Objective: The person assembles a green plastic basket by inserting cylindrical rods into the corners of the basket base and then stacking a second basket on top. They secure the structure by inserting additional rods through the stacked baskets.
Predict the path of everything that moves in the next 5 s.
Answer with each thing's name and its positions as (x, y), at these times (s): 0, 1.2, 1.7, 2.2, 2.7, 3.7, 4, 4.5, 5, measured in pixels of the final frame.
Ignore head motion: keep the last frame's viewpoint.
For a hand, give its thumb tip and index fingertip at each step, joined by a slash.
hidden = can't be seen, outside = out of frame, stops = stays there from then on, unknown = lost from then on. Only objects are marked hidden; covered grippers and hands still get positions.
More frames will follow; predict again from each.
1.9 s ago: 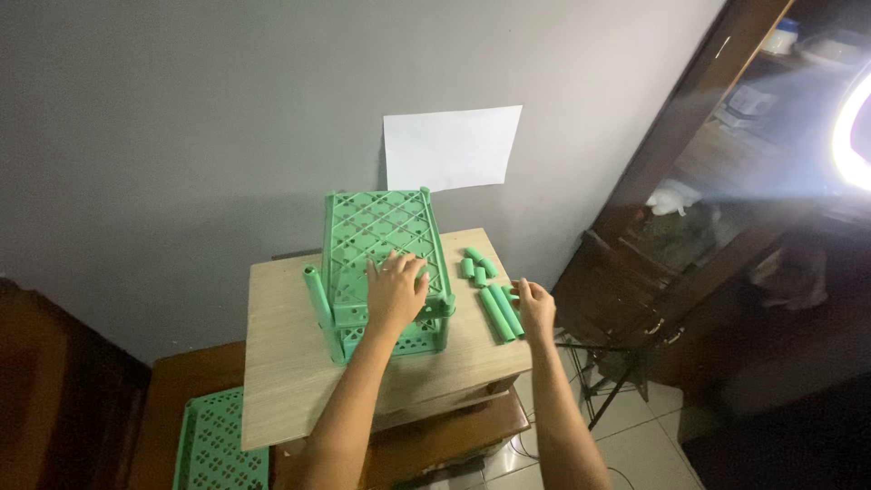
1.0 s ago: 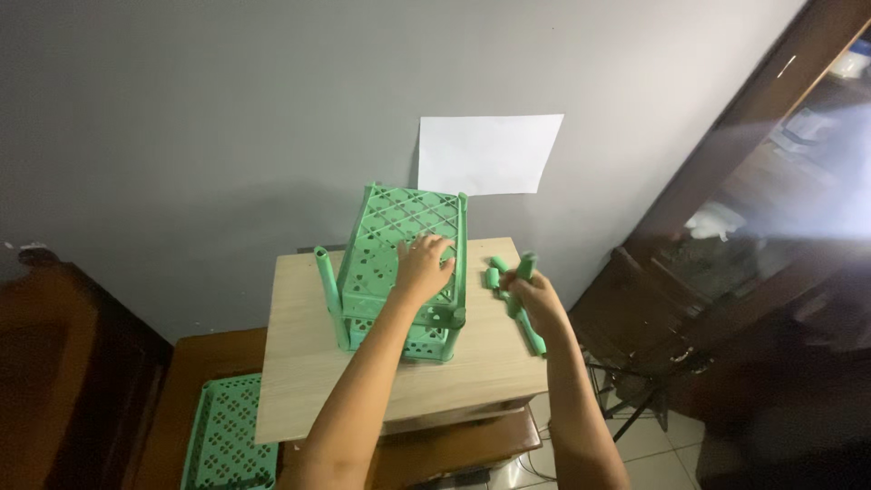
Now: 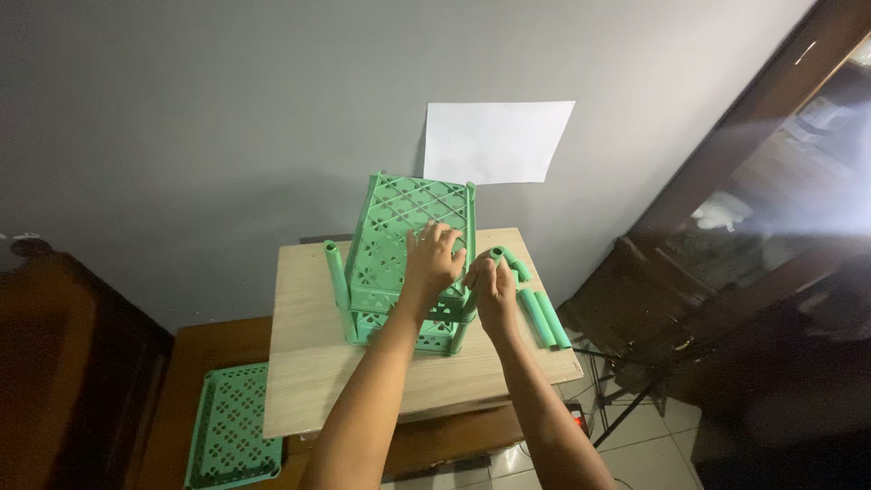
green two-tier basket rack: (411, 260) (413, 256) (409, 259) (411, 262) (409, 264) (390, 255) (391, 252) (389, 254) (403, 259)
long green plastic rod: (483, 279) (491, 276) (481, 286) (482, 291) (471, 300) (342, 281) (338, 285) (328, 288) (314, 264)
left hand: (462, 251)/(457, 233) (463, 250)/(457, 233) (464, 253)/(456, 235) (465, 256)/(455, 233) (472, 278)/(457, 234) (454, 218)/(452, 215) (460, 231)/(447, 207) (464, 242)/(445, 220) (481, 246)/(464, 228)
right hand: (491, 258)/(476, 270) (505, 254)/(486, 269) (477, 273)/(470, 282) (475, 279)/(472, 290) (516, 278)/(487, 273) (453, 269)/(447, 268) (480, 268)/(488, 259) (475, 262)/(475, 254) (479, 285)/(482, 283)

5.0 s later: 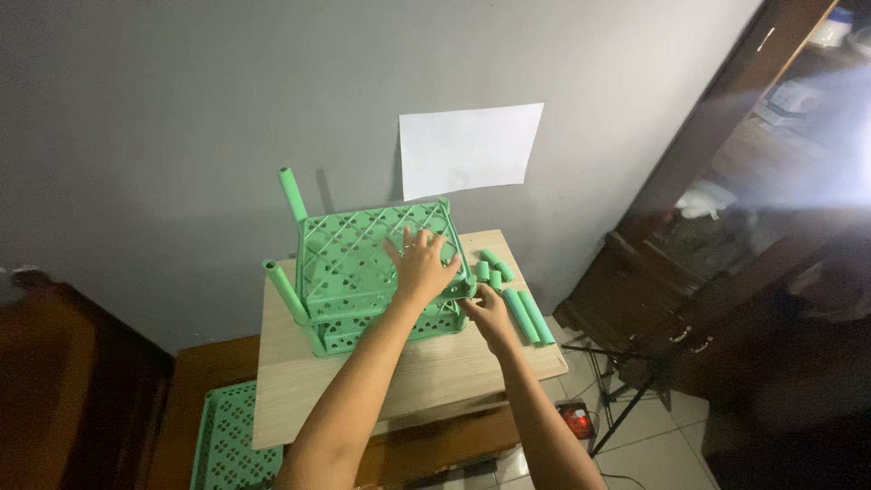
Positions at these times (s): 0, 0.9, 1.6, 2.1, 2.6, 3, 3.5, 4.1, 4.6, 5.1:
long green plastic rod: (521, 316) (521, 316) (507, 318) (517, 302) (542, 295) (518, 263) (492, 259) (493, 261) (481, 269) (496, 265)
left hand: (457, 258)/(440, 241) (472, 267)/(463, 240) (475, 267)/(466, 242) (476, 266)/(466, 242) (474, 266)/(465, 243) (472, 264)/(466, 242) (465, 250)/(467, 239) (462, 248)/(464, 232) (461, 251)/(466, 236) (461, 251)/(467, 240)
right hand: (459, 297)/(463, 294) (515, 292)/(504, 292) (503, 327)/(514, 325) (526, 294)/(514, 277) (545, 270)/(531, 284) (535, 227)/(524, 244) (500, 231)/(494, 245) (509, 242)/(495, 257) (495, 247)/(487, 261) (507, 247)/(495, 259)

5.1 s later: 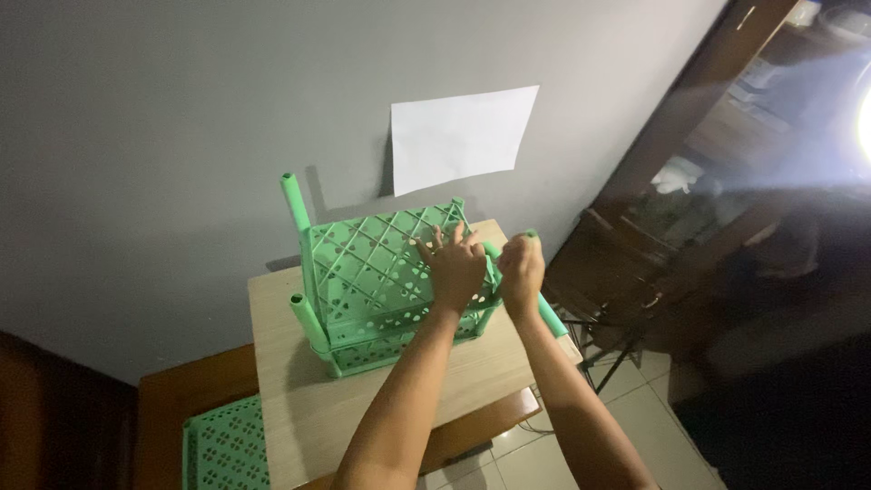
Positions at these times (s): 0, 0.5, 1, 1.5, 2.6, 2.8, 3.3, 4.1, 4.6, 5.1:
green two-tier basket rack: (395, 286) (395, 284) (395, 286) (388, 289) (397, 262) (400, 264) (390, 272) (386, 277) stops
long green plastic rod: (309, 323) (309, 323) (309, 323) (279, 315) (286, 187) (302, 170) stops
long green plastic rod: (514, 261) (515, 269) (508, 269) (491, 294) (390, 303) (365, 307) (346, 321) (333, 332) stops
long green plastic rod: (550, 314) (550, 314) (550, 314) (550, 314) (550, 314) (550, 314) (550, 314) (537, 309) (518, 271) (486, 283)
left hand: (472, 247)/(474, 233) (475, 244)/(472, 229) (489, 254)/(456, 223) (480, 285)/(464, 247) (371, 268)/(331, 264) (340, 242)/(328, 236) (461, 248)/(463, 237) (449, 261)/(449, 252) stops
right hand: (526, 241)/(511, 254) (523, 255)/(508, 260) (547, 255)/(504, 266) (481, 254)/(472, 257) (490, 252)/(481, 244) (487, 263)/(477, 259) (478, 275)/(467, 280) (533, 311)/(537, 296) (514, 246)/(508, 248) (478, 260)/(472, 264)

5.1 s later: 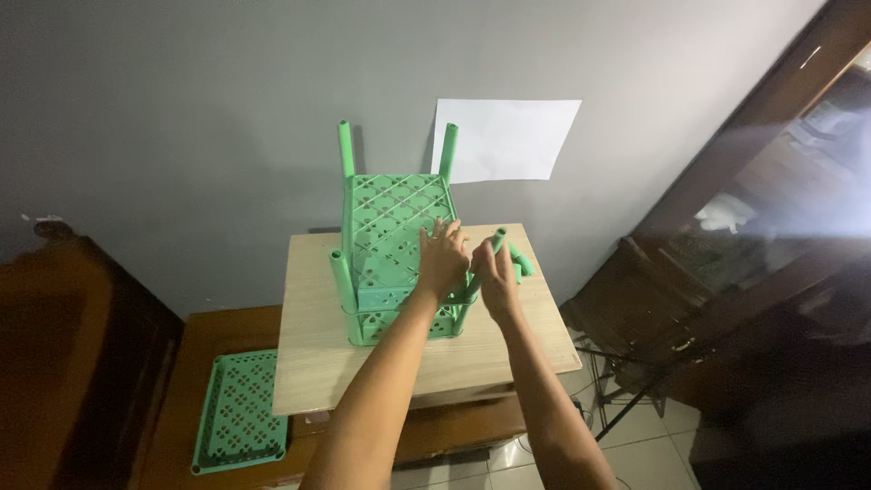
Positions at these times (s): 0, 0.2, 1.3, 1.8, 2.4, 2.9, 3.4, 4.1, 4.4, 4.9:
long green plastic rod: (486, 261) (483, 267) (487, 267) (492, 261) (476, 287) stops
left hand: (461, 247)/(465, 236) (455, 241)/(462, 231) (460, 258)/(458, 243) (460, 270)/(446, 246) (341, 190)/(376, 168) (242, 308)/(292, 274) (173, 406)/(234, 365) (19, 434)/(93, 392) (60, 395)/(119, 369) (107, 379)/(150, 370)
right hand: (486, 245)/(480, 250) (481, 257)/(476, 261) (471, 279)/(475, 272) (484, 283)/(489, 272) (509, 190)/(498, 166) (429, 290)/(413, 261) (366, 362)/(358, 343) (228, 374)/(235, 360) (241, 355)/(246, 348) (259, 364)/(266, 364)

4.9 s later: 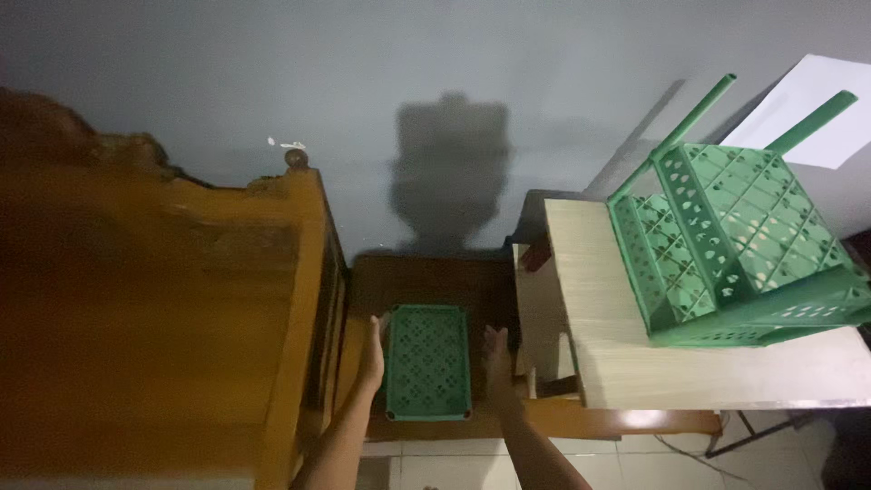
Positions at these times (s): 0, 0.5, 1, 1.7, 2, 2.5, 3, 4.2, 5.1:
green perforated basket tray: (427, 362) (427, 362) (437, 368) (442, 334) (452, 312) (513, 287) (786, 295) outside (866, 237)
left hand: (372, 319)/(388, 313) (380, 325)/(400, 329) (410, 343)/(414, 348) (401, 305)/(398, 307) (404, 274)/(400, 273) (453, 233)/(442, 229) (674, 202)/(663, 200) outside (703, 145)/(714, 146)
right hand: (505, 328)/(489, 325) (477, 350)/(475, 350) (470, 358)/(476, 359) (487, 332)/(494, 328) (506, 316)/(514, 313) (590, 303)/(580, 285) outside outside outside

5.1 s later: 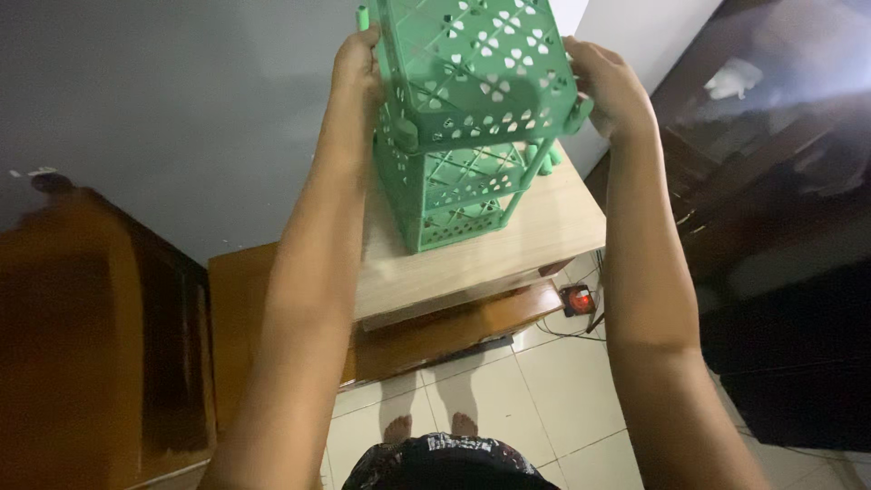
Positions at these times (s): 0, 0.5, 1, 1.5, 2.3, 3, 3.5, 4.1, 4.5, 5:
long green plastic rod: (411, 174) (411, 174) (411, 174) (411, 174) (411, 174) (411, 174) (411, 174) (423, 163) (432, 156) (441, 158)
long green plastic rod: (540, 155) (540, 155) (540, 155) (542, 144) (534, 136) (533, 135) (530, 135) (553, 138) stops
green perforated basket tray: (476, 68) (466, 56) (477, 53) (478, 52) (471, 51) (470, 52) (467, 54) (489, 44) (488, 42) (458, 45)
left hand: (373, 26)/(389, 25) (403, 27)/(400, 48) (508, 33)/(496, 11) (584, 99)/(582, 83) (569, 93)/(561, 92) (571, 89)/(565, 85) (568, 96)/(559, 92) (551, 61)/(540, 47) (468, 110)/(458, 99) (455, 126)/(446, 112)
right hand: (573, 40)/(551, 43) (560, 48)/(540, 69) (583, 95)/(556, 90) (535, 128)/(533, 110) (521, 121)/(518, 119) (521, 121)/(519, 127) (515, 120)/(513, 125) (551, 136)/(573, 127) (426, 160)/(437, 148) (431, 149)/(423, 166)

